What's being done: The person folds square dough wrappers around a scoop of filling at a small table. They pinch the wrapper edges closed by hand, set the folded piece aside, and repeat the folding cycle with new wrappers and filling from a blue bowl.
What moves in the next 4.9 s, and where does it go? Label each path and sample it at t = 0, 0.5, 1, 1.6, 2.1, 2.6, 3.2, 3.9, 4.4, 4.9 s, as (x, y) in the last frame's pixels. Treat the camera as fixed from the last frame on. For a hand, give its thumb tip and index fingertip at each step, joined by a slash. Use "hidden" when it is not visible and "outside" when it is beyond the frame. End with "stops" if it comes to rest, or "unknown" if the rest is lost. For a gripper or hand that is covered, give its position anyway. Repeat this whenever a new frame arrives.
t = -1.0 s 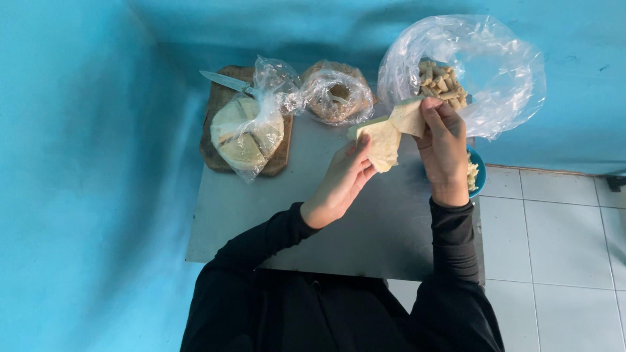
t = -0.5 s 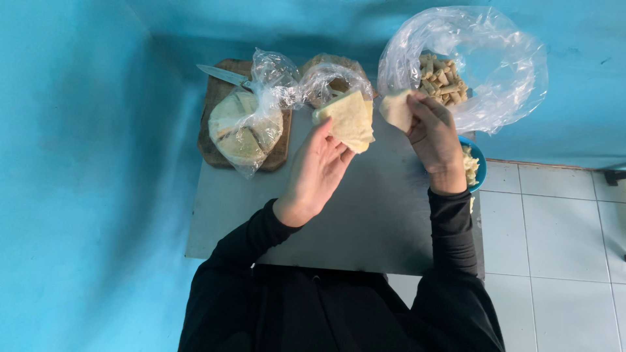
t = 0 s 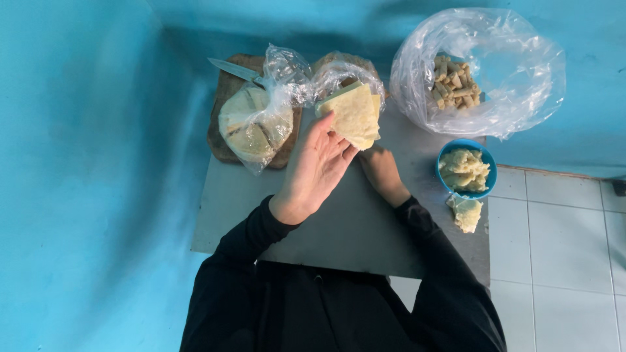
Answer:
stack of pale yellow dough wrappers: (354, 115) (357, 118) (369, 124) (354, 113) (356, 113) (358, 114) (359, 117) (367, 124) (367, 113) (365, 124)
left hand: (328, 114)/(353, 103) (330, 118)/(356, 108) (345, 122)/(373, 114) (327, 116)/(350, 104) (329, 115)/(353, 105) (329, 117)/(353, 103) (331, 118)/(356, 105) (341, 124)/(365, 116) (358, 132)/(357, 92) (352, 116)/(370, 93)
right hand: (357, 155)/(355, 147) (355, 174)/(354, 161) (399, 145)/(399, 143) (368, 145)/(366, 126) (353, 154)/(345, 136) (367, 145)/(369, 135) (377, 162)/(373, 157) (396, 137)/(390, 125) (365, 140)/(374, 127) (390, 129)/(383, 129)

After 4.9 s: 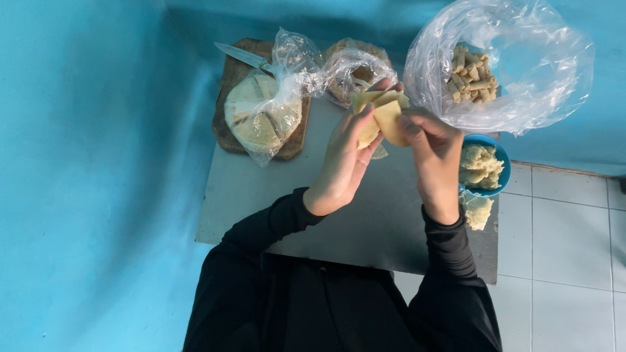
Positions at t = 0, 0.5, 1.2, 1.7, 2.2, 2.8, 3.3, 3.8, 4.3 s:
stack of pale yellow dough wrappers: (379, 116) (398, 141) (392, 152) (389, 142) (390, 133) (393, 143) (349, 115) (355, 114) (357, 117)
single thin dough wrapper: hidden hidden hidden hidden (397, 145) (413, 108) (386, 136) (381, 146) (376, 155)
left hand: (367, 108)/(386, 84) (380, 120)/(405, 116) (370, 144)/(396, 147) (378, 146)/(392, 147) (392, 145)/(407, 133) (386, 145)/(405, 138) (335, 119)/(352, 102) (339, 119)/(357, 102) (342, 122)/(358, 102)
right hand: (405, 122)/(397, 122) (426, 129)/(427, 122) (387, 184)/(392, 168) (393, 167)/(394, 154) (409, 143)/(409, 132) (432, 92)/(422, 88) (391, 130)/(392, 116) (374, 165)/(366, 146) (367, 177)/(357, 160)

